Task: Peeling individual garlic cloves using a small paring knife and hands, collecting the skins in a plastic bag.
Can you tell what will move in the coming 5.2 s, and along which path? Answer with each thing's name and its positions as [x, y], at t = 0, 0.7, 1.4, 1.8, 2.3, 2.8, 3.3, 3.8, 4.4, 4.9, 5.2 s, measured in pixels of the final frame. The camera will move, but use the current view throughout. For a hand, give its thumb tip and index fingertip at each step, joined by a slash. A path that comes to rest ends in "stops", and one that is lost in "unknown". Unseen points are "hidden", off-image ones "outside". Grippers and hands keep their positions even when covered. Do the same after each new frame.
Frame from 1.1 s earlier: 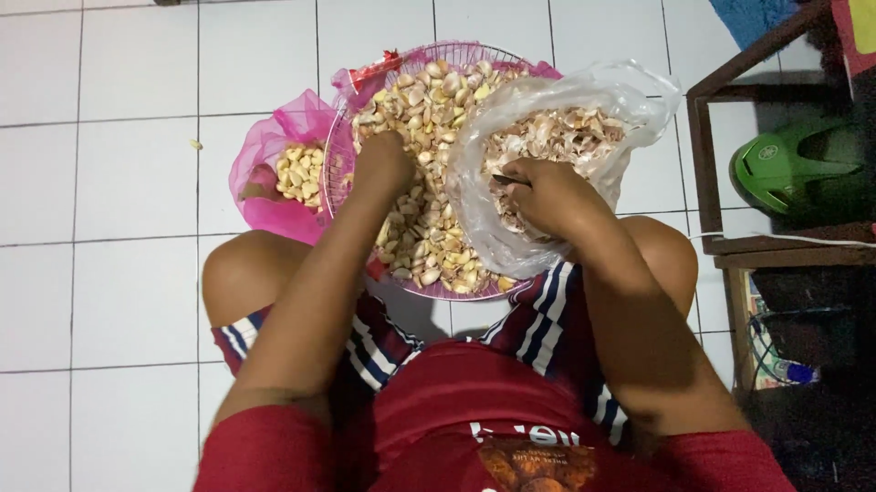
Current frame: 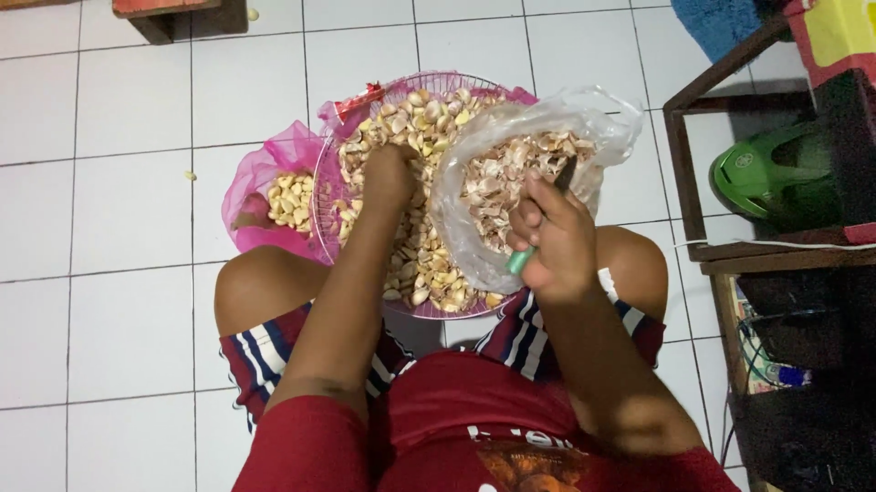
small paring knife with green handle: [543, 215] [526, 210] [542, 200] [506, 210] [504, 215] [496, 203] [496, 222] [488, 209] [505, 218] [490, 225] [506, 197]
garlic clove: hidden hidden hidden hidden [442, 151] [468, 166] [476, 170] [463, 177] [463, 174] [459, 189] [440, 167]
left hand: [408, 176]/[417, 169] [397, 167]/[402, 167] [500, 212]/[513, 186] [387, 192]/[392, 194] [440, 156]/[442, 142] [471, 173]/[461, 156] [476, 176]/[469, 159] [470, 185]/[471, 172] [470, 183]/[470, 161] [467, 199]/[458, 176] [435, 168]/[443, 153]
right hand: [530, 176]/[530, 196] [517, 189]/[517, 190] [543, 175]/[542, 162] [519, 175]/[502, 165] [495, 189]/[488, 148] [496, 190]/[486, 157] [493, 194]/[483, 168] [479, 199]/[475, 164] [504, 193]/[496, 159] [485, 206]/[471, 182] [503, 193]/[497, 169]

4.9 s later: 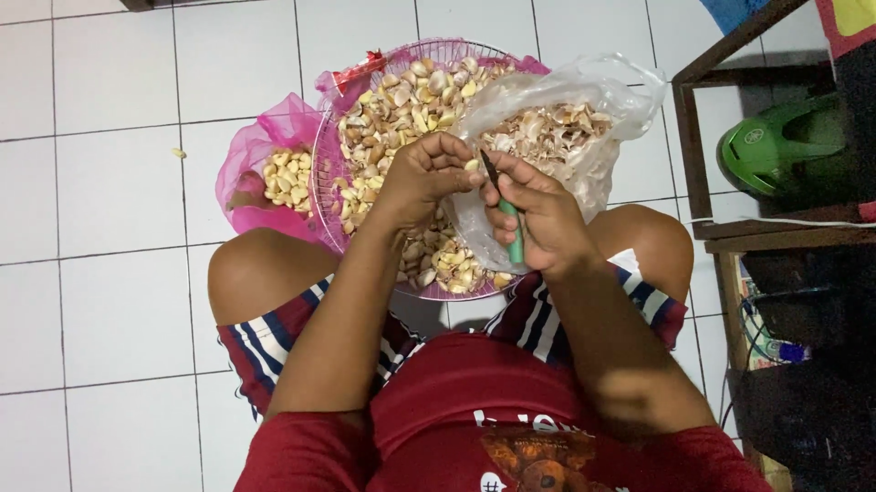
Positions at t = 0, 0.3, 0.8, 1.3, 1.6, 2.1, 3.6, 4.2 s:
small paring knife with green handle: [505, 204] [522, 173] [543, 180] [486, 180] [491, 183] [505, 178] [512, 174] [516, 200]
garlic clove: [472, 165] [451, 142] hidden hidden hidden hidden hidden hidden
garlic clove: hidden hidden hidden [447, 143] [460, 148] [478, 152] [481, 145] [472, 154]
left hand: [481, 176]/[470, 150] [446, 142]/[453, 126] [418, 185]/[417, 175] [448, 146]/[450, 127] [468, 151]/[466, 132] [487, 155]/[480, 139] [489, 150]/[477, 131] [481, 155]/[482, 113]
right hand: [501, 183]/[484, 157] [520, 169]/[513, 143] [510, 167]/[508, 166] [490, 177]/[481, 136] [491, 184]/[480, 141] [504, 179]/[496, 145] [511, 173]/[502, 139] [510, 175]/[501, 147]

